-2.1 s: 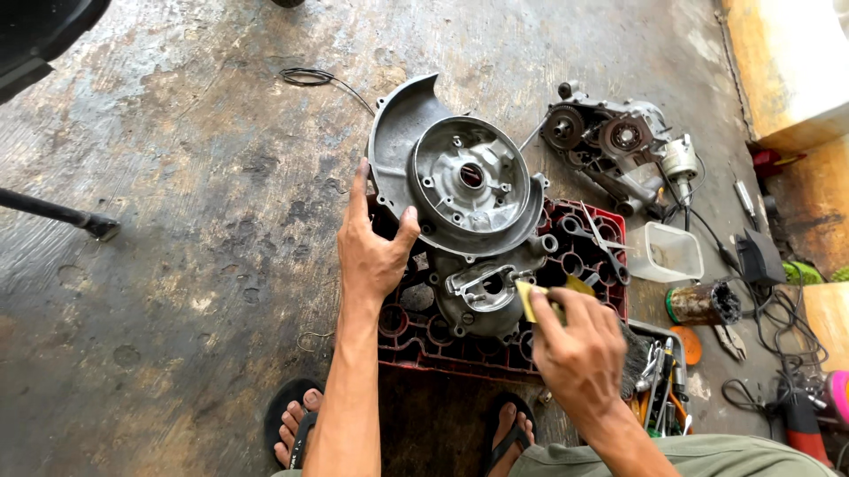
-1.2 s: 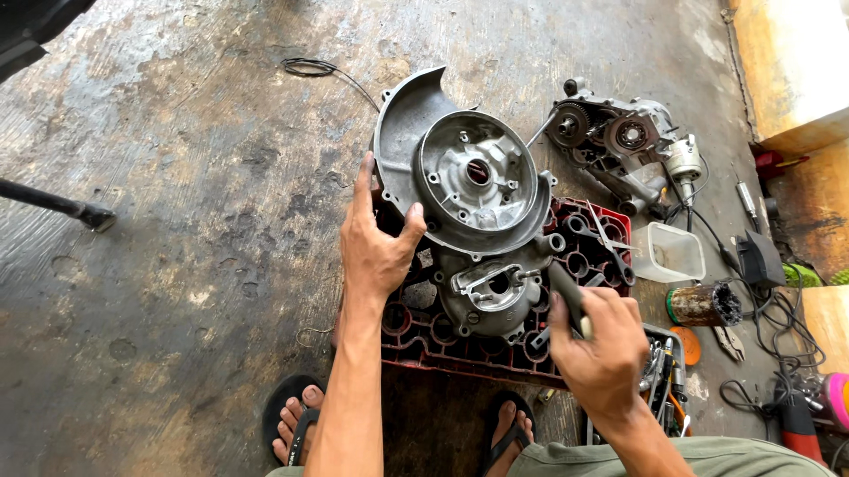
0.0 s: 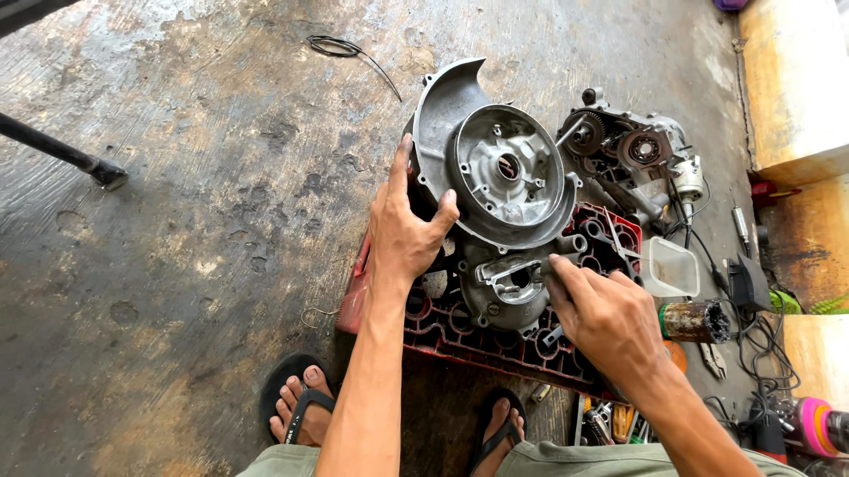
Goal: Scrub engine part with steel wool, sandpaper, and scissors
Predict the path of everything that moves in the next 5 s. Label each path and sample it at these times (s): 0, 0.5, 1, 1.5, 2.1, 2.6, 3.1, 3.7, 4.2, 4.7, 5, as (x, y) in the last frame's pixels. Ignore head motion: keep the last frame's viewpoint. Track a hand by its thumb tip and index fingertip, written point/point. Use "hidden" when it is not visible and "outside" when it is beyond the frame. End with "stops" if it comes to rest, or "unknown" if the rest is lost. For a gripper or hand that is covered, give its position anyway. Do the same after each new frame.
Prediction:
yellow-backed sandpaper piece: (550, 272) (614, 261) (568, 268) (568, 269) (548, 274) hidden hidden (584, 263) (592, 293) (599, 318) (647, 304)
right hand: (548, 284)/(547, 261) (615, 272)/(601, 247) (571, 290)/(545, 273) (558, 279)/(554, 267) (551, 280)/(549, 276) (561, 280)/(551, 278) (562, 279)/(550, 281) (603, 271)/(583, 253) (564, 330)/(535, 270) (579, 319)/(563, 288) (619, 290)/(627, 284)

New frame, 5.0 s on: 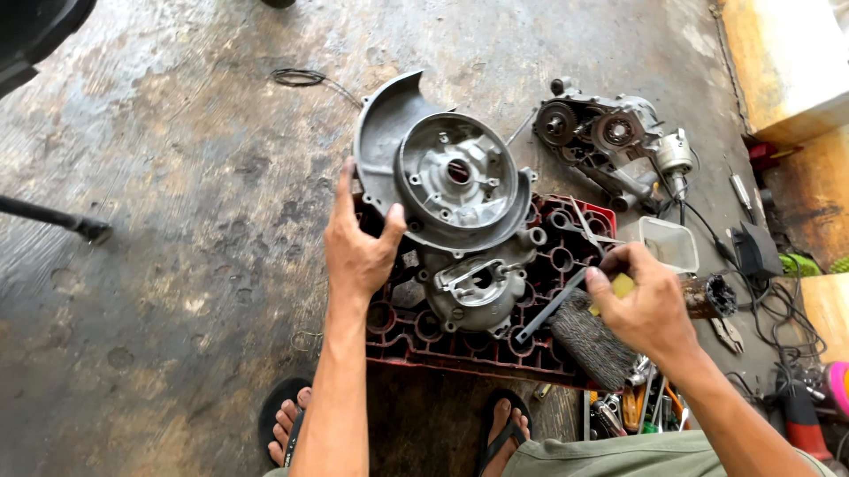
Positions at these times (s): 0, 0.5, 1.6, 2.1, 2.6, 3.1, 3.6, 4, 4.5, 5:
grey steel wool pad: (590, 341) (603, 333) (513, 287) (475, 357) (501, 322) (509, 298) (481, 350) (512, 347) (483, 352) (495, 335)
right hand: (585, 279)/(595, 272) (580, 365)/(593, 320) (480, 309)/(471, 268) (477, 382)/(482, 344) (509, 356)/(496, 304) (493, 333)/(477, 284) (471, 371)/(474, 330) (481, 362)/(500, 318) (465, 382)/(465, 332) (464, 350)/(475, 341)

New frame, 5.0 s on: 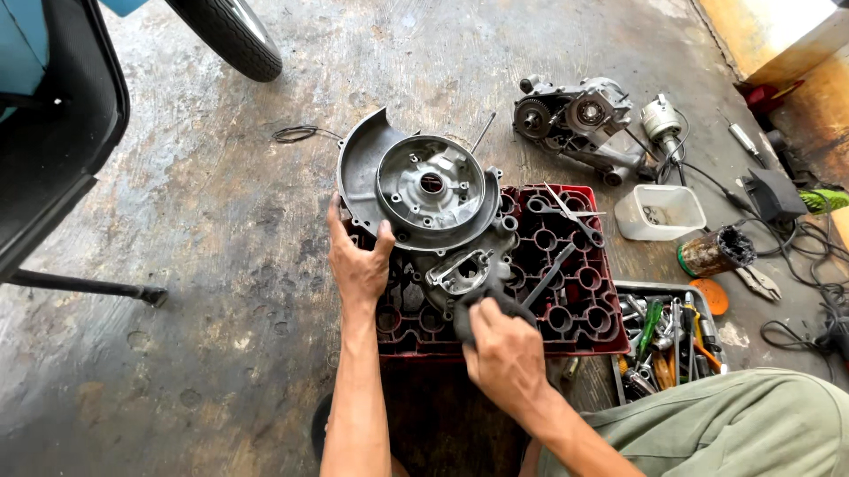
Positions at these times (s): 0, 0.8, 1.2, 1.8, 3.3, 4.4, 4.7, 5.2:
grey metal engine crankcase half: (426, 213) (427, 215) (428, 212) (426, 214) (434, 210) (431, 212) (437, 197) (435, 178)
yellow-backed sandpaper piece: hidden hidden hidden (551, 336) (560, 335) (563, 305) hidden hidden
grey steel wool pad: (488, 313) (496, 337) (571, 266) (596, 276) stops
left hand: (390, 223)/(334, 195) (386, 225)/(334, 196) (386, 223)/(334, 193) (385, 223)/(334, 194) (383, 220)/(338, 189) (358, 190)/(345, 196) (356, 184)/(351, 175) (292, 230)/(270, 190)
right hand: (466, 331)/(473, 321) (491, 368)/(484, 341) (571, 294)/(570, 262) (538, 341)/(518, 309) (561, 327)/(558, 304) (553, 275)/(539, 259) (517, 246)/(523, 213) (585, 263)/(610, 227)

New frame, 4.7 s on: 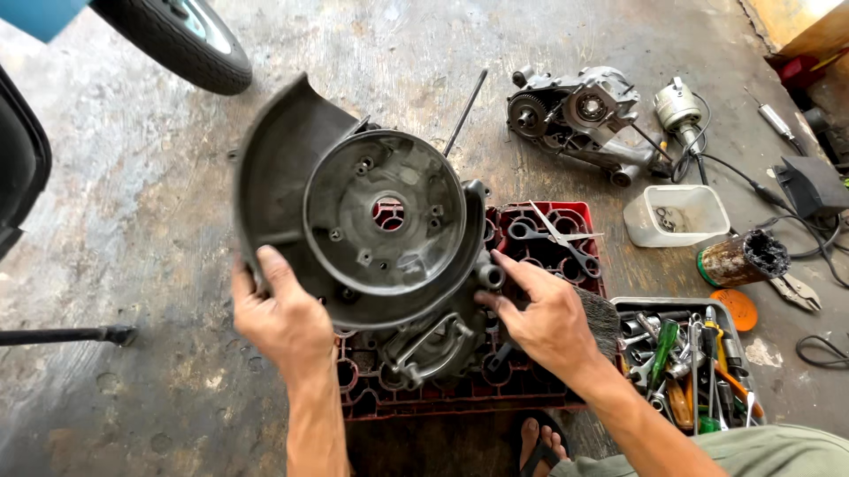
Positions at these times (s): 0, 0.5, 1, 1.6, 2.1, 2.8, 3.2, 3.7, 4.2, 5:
grey metal engine crankcase half: (375, 248) (287, 291) (317, 294) (305, 284) (312, 287) (318, 287) (325, 296) (356, 305) (366, 298) (354, 283)
yellow-backed sandpaper piece: hidden hidden hidden (483, 333) (485, 340) (476, 308) (493, 302) hidden hidden (511, 370)
left hand: (267, 246)/(266, 231) (24, 425)/(45, 332) (81, 390)/(83, 326) (106, 339)/(121, 305) (141, 333)/(146, 301) (134, 334)/(134, 306) (145, 332)/(146, 294) (205, 307)/(238, 289) (231, 300)/(257, 283) (227, 332)/(252, 310)
right hand: (480, 295)/(486, 255) (534, 358)/(562, 316) (542, 366)/(539, 315) (482, 304)/(481, 296) (488, 314)/(480, 296) (478, 339)/(476, 327) (497, 324)/(494, 310) (491, 347)/(480, 358) (485, 348)/(485, 366) (577, 350)/(496, 276)

